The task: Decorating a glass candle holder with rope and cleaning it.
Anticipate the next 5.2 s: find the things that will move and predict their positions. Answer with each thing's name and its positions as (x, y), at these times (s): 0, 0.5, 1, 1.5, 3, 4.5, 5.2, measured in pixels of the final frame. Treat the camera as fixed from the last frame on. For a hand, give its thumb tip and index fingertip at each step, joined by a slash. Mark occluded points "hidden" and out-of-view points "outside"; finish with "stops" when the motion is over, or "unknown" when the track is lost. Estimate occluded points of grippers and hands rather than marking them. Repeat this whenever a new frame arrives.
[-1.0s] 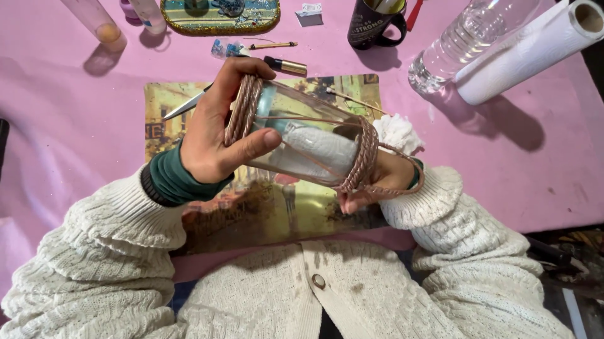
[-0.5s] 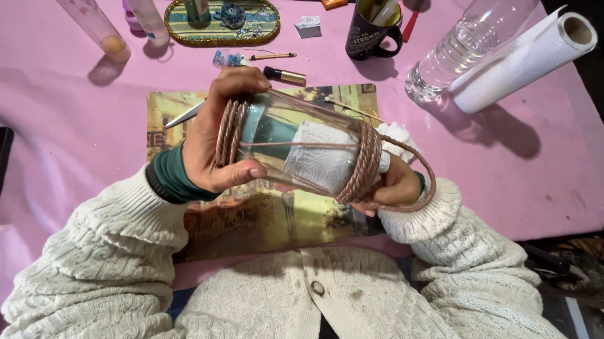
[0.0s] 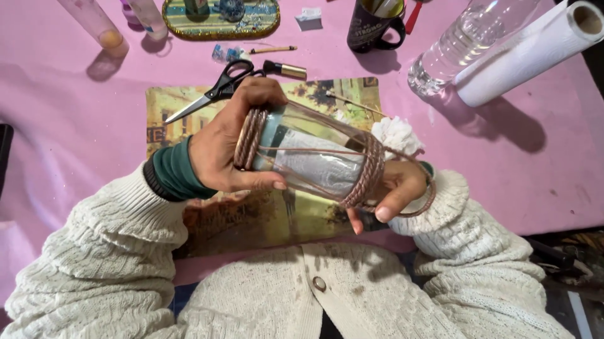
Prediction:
rope-wrapped glass candle holder: (310, 153) (309, 164) (312, 162) (313, 152) (306, 140) (308, 159) (311, 154)
folded white paper towel: (319, 164) (315, 177) (313, 186) (320, 167) (315, 163) (307, 169) (307, 162)
left hand: (284, 184)/(282, 103) (281, 194)/(288, 107) (286, 193)/(289, 104) (289, 179)/(284, 98) (274, 158)/(266, 74) (277, 190)/(283, 88) (244, 158)/(280, 65)
right hand: (387, 215)/(341, 191) (381, 228)/(321, 155) (365, 231)/(322, 193) (376, 212)/(331, 171) (365, 213)/(354, 188) (398, 211)/(314, 147) (372, 215)/(325, 148)

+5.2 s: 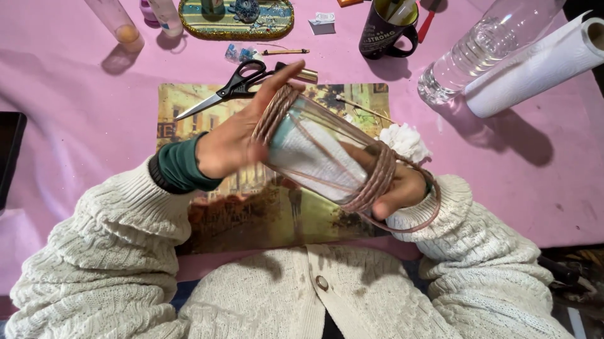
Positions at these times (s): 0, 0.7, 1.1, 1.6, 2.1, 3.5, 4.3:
rope-wrapped glass candle holder: (324, 153) (315, 143) (314, 146) (313, 151) (310, 144) (313, 159) (309, 144)
folded white paper towel: (318, 161) (309, 162) (313, 169) (312, 168) (319, 169) (315, 187) (313, 163)
left hand: (259, 153)/(297, 63) (290, 117)/(290, 73) (286, 116)/(291, 79) (286, 121)/(291, 84) (275, 115)/(282, 72) (286, 140)/(297, 90) (282, 118)/(289, 80)
right hand: (381, 217)/(338, 148) (362, 218)/(301, 150) (371, 225)/(319, 162) (362, 216)/(321, 154) (354, 199)/(318, 143) (358, 218)/(327, 182) (342, 182)/(301, 135)

